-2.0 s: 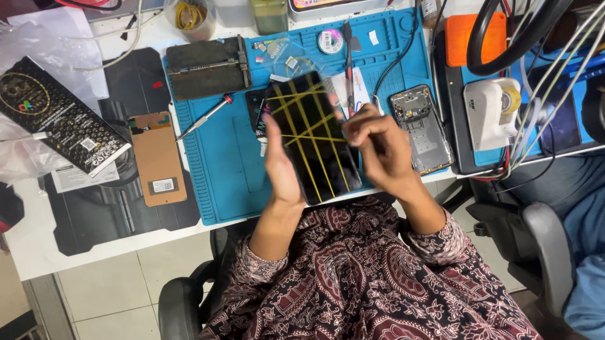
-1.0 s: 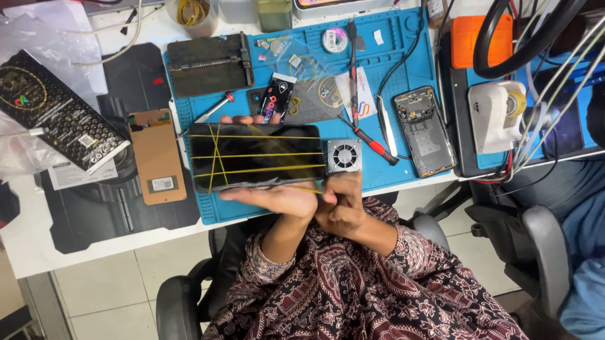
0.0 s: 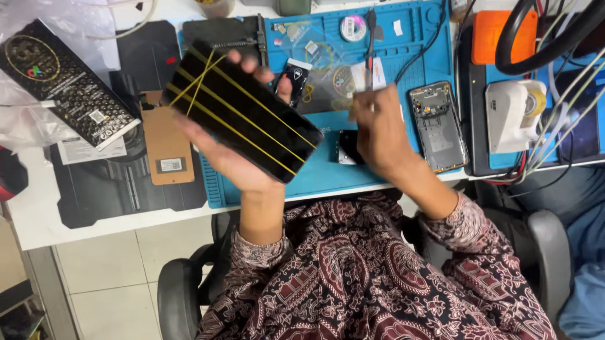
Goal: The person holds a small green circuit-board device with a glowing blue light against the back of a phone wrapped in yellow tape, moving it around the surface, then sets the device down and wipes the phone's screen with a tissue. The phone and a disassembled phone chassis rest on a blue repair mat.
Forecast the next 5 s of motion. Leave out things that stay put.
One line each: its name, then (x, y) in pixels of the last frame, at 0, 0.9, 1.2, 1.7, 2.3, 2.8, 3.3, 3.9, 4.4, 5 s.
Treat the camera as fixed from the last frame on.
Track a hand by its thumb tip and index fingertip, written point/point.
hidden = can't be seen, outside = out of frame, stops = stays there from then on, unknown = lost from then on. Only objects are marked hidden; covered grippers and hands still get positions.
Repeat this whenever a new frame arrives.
black smartphone: (242, 111) (326, 141) (329, 144) (333, 142) (335, 139) (332, 138) (328, 152) (339, 176) (319, 159) (314, 168)
yellow rubber band: (197, 82) (305, 82) (308, 82) (309, 81) (314, 78) (332, 102) (327, 124) (357, 125) (338, 82) hidden
yellow rubber band: (253, 96) (349, 136) (352, 137) (355, 136) (358, 134) (357, 134) (346, 149) (356, 179) (336, 159) (332, 171)
yellow rubber band: (241, 114) (324, 142) (328, 144) (330, 142) (334, 140) (335, 139) (330, 154) (341, 178) (319, 159) (315, 171)
yellow rubber band: (230, 129) (304, 147) (307, 149) (310, 148) (314, 145) (317, 143) (316, 158) (328, 177) (305, 159) (303, 167)
left hand: (172, 121)/(235, 73) (254, 87)/(348, 95) (257, 87)/(354, 97) (259, 87)/(357, 98) (262, 81)/(362, 91) (264, 112)/(359, 96) (285, 131)/(351, 125) (316, 141)/(374, 151) (285, 125)/(342, 119) (297, 125)/(345, 137)
right hand: (361, 118)/(356, 116) (386, 207)/(401, 195) (389, 209)/(403, 195) (392, 212)/(403, 198) (391, 214)/(400, 202) (384, 124)/(400, 109) (364, 116)/(364, 110) (393, 96)/(394, 92) (361, 79)/(354, 71) (366, 144)/(346, 142)

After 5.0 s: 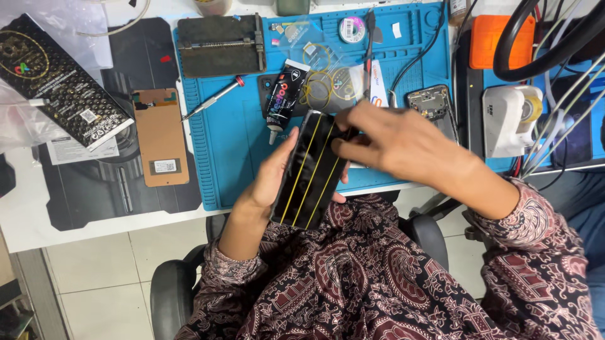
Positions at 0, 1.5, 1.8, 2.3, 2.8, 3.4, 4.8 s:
black smartphone: (310, 171) (297, 142) (310, 152) (305, 177) (292, 168) (276, 138) (244, 142)
yellow rubber band: (329, 175) (333, 84) hidden hidden hidden hidden hidden
yellow rubber band: (311, 174) (297, 142) (313, 155) (309, 184) (329, 174) (356, 87) hidden
yellow rubber band: (300, 170) (284, 144) (300, 152) (296, 182) (275, 167) (263, 141) (249, 175)
left hand: (293, 127)/(342, 141) (258, 111)/(326, 112) (283, 117)/(339, 126) (299, 133)/(343, 179) (264, 125)/(330, 141) (230, 112)/(306, 104) (201, 184)/(239, 98)
right hand: (363, 148)/(343, 146) (352, 96)/(341, 86) (341, 126)/(326, 122) (348, 154)/(334, 142) (381, 158)/(365, 154) (381, 93)/(367, 84) (311, 191)/(313, 181)

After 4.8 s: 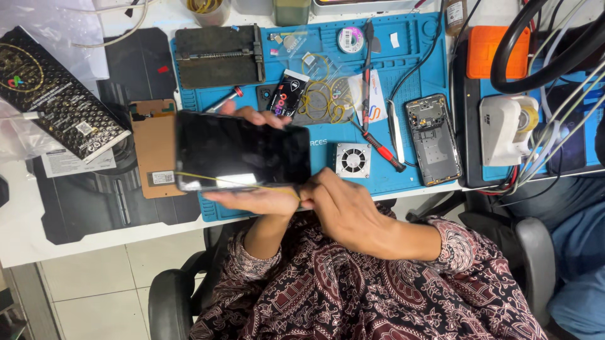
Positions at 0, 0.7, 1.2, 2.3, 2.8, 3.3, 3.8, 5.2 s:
black smartphone: (243, 153) (299, 149) (269, 143) (294, 156) (305, 157) (325, 154) (325, 144) (308, 148)
yellow rubber band: (248, 184) (344, 124) (334, 98) hidden hidden hidden hidden hidden
small green circuit-board device with fan: (353, 160) (353, 160) (353, 160) (422, 40) (422, 52) stops
left hand: (201, 197)/(237, 109) (257, 143)/(319, 123) (214, 127)/(297, 108) (246, 140)/(312, 119) (252, 138)/(330, 121) (271, 121)/(350, 131) (273, 101)/(351, 97) (339, 170)/(330, 79)
right hand: (310, 199)/(312, 190) (365, 103)/(361, 95) (356, 103)/(342, 83) (424, 65)/(433, 27) (396, 94)/(413, 70) (376, 157)/(385, 147) (363, 208)/(368, 186) (369, 212)/(382, 199)

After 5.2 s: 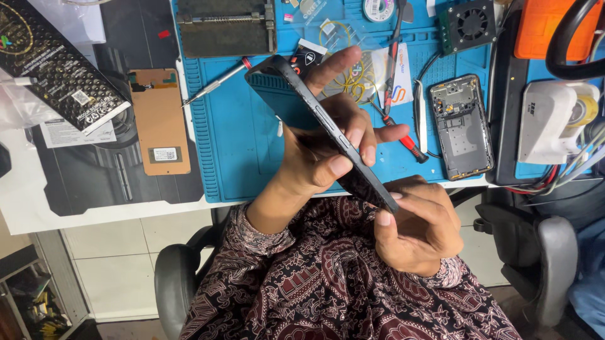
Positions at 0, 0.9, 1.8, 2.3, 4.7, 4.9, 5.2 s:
black smartphone: (321, 132) (267, 140) (325, 137) (325, 144) (319, 151) stops
left hand: (355, 161)/(353, 52) (276, 159)/(266, 100) (66, 73)/outside (115, 53)/outside unknown
right hand: (384, 207)/(400, 193) (299, 190)/(322, 119) (356, 160)/(367, 109) (356, 165)/(362, 113) (240, 188)/(170, 118) (40, 238)/outside outside

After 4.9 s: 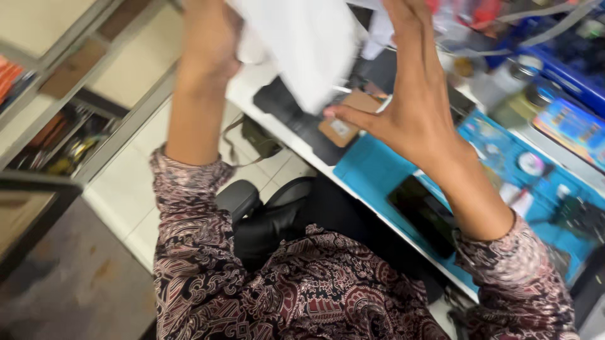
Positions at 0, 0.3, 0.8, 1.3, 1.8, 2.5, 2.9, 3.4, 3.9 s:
white tissue: hidden (295, 71) (307, 43) (374, 35) (488, 112) (496, 131) (495, 141) (532, 163) (517, 152)
right hand: (335, 110)/(380, 10) (322, 66)/(325, 59) (343, 67)/(341, 39) (430, 47)/(425, 30) (517, 150)/(551, 107) (567, 177)/(601, 168) (569, 159)/(587, 161) outside (533, 158)/(587, 134)

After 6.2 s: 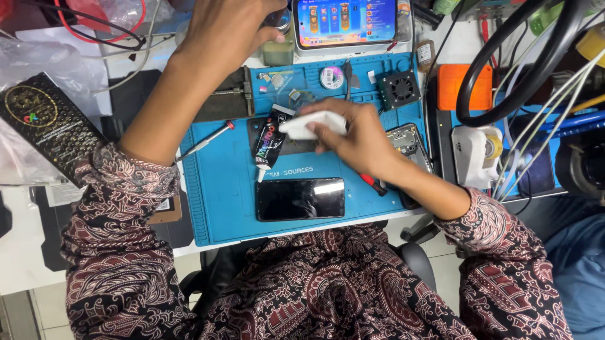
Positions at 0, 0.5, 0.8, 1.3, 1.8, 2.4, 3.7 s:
black smartphone: (301, 199) (301, 199) (301, 199) (301, 199) (301, 199) (307, 201) (329, 201)
white tissue: (314, 125) (285, 10) (278, 10) (280, 24) stops
right hand: (311, 126)/(303, 113) (305, 42)/(296, 19) (291, 40)/(281, 14) (302, 56)/(271, 11) (296, 61)/(268, 13) (302, 60)/(270, 16) (296, 52)/(271, 10)

